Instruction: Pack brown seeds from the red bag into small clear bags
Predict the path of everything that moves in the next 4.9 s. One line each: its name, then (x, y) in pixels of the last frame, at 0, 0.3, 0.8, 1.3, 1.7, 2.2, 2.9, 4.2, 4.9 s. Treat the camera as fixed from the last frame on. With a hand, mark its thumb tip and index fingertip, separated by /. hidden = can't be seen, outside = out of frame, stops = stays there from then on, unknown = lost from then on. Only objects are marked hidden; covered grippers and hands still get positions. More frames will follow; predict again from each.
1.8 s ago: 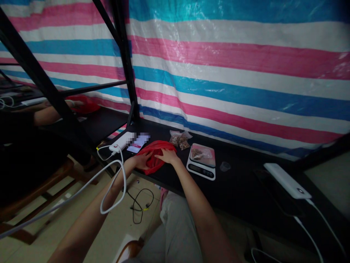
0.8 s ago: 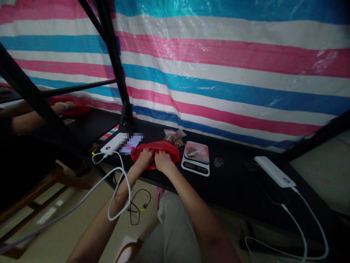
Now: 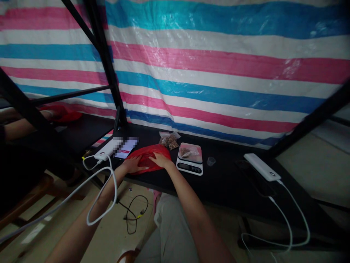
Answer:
small clear zip bag: (189, 153) (189, 153) (187, 152) (181, 141) (184, 148) (182, 143) (182, 145) (182, 148) (183, 150)
right hand: (150, 157)/(151, 152) (152, 156)/(148, 154) (197, 150)/(196, 152) (185, 142)/(185, 142) (190, 141)/(189, 140) (190, 140)/(192, 134) (189, 141)/(194, 135) (185, 143)/(191, 134) (184, 144)/(190, 137)

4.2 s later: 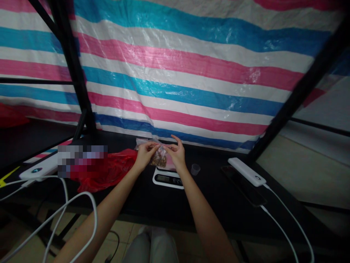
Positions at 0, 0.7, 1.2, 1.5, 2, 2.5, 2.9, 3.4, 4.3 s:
small clear zip bag: (161, 155) (162, 157) (165, 155) (166, 150) (148, 143) (150, 144) (146, 143) (146, 143) (150, 144)
left hand: (160, 146)/(160, 145) (161, 147)/(160, 148) (164, 150)/(163, 147) (165, 151)/(163, 149) (144, 145)/(142, 140) (147, 145)/(148, 138) (161, 153)/(164, 153) (160, 152)/(162, 153) (153, 150)/(148, 144)
right hand: (164, 147)/(171, 136) (163, 148)/(170, 140) (169, 145)/(175, 137) (175, 142)/(175, 138) (176, 144)/(179, 139) (178, 145)/(179, 139) (184, 145)/(188, 141) stops

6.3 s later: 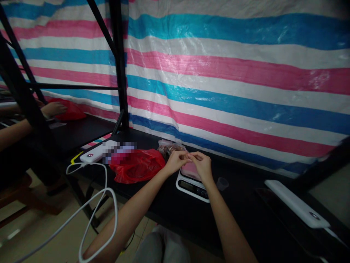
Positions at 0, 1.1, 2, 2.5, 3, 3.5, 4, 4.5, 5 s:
small clear zip bag: (187, 160) (166, 151) (136, 164) (138, 157) (139, 157) (139, 156) (140, 155) (152, 151) (189, 143)
left hand: (192, 159)/(188, 162) (163, 151)/(165, 151) (133, 155)/(136, 152) (137, 162)/(137, 155) (135, 162)/(134, 161) (131, 159)/(132, 161) (131, 157)/(132, 159) (146, 158)/(144, 152) (180, 143)/(182, 148)
right hand: (189, 155)/(188, 155) (172, 153)/(175, 147) (143, 152)/(138, 152) (141, 149)/(137, 149) (144, 148)/(140, 147) (146, 148)/(143, 148) (149, 150)/(147, 147) (164, 146)/(162, 146) (196, 147)/(196, 147)

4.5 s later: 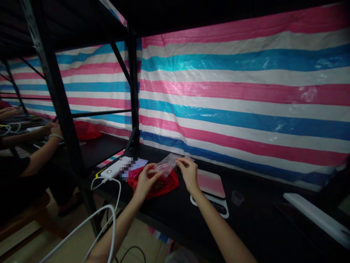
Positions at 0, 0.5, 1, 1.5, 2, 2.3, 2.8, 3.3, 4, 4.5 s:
small clear zip bag: (166, 165) (199, 157) (201, 164) (194, 165) (202, 177) (201, 176) (199, 176) (200, 175) (201, 178) (201, 181)
left hand: (161, 172)/(158, 167) (190, 157)/(192, 161) (192, 159)/(194, 163) (186, 157)/(188, 160) (197, 163)/(198, 167) (196, 163)/(196, 165) (193, 162)/(194, 164) (195, 163)/(196, 164) (197, 164)/(197, 166) (200, 167)/(200, 169)
right hand: (176, 161)/(175, 161) (206, 161)/(206, 160) (209, 163)/(209, 163) (200, 172)/(199, 169) (206, 165)/(205, 166) (206, 165)/(205, 168) (205, 166)/(205, 168) (206, 165)/(206, 168) (205, 166)/(205, 170) (202, 169)/(202, 170)

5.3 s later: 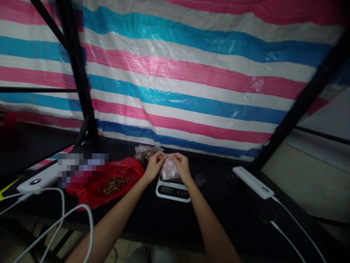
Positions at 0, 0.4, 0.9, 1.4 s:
small clear zip bag: (170, 168) (181, 155) (204, 164) (204, 164)

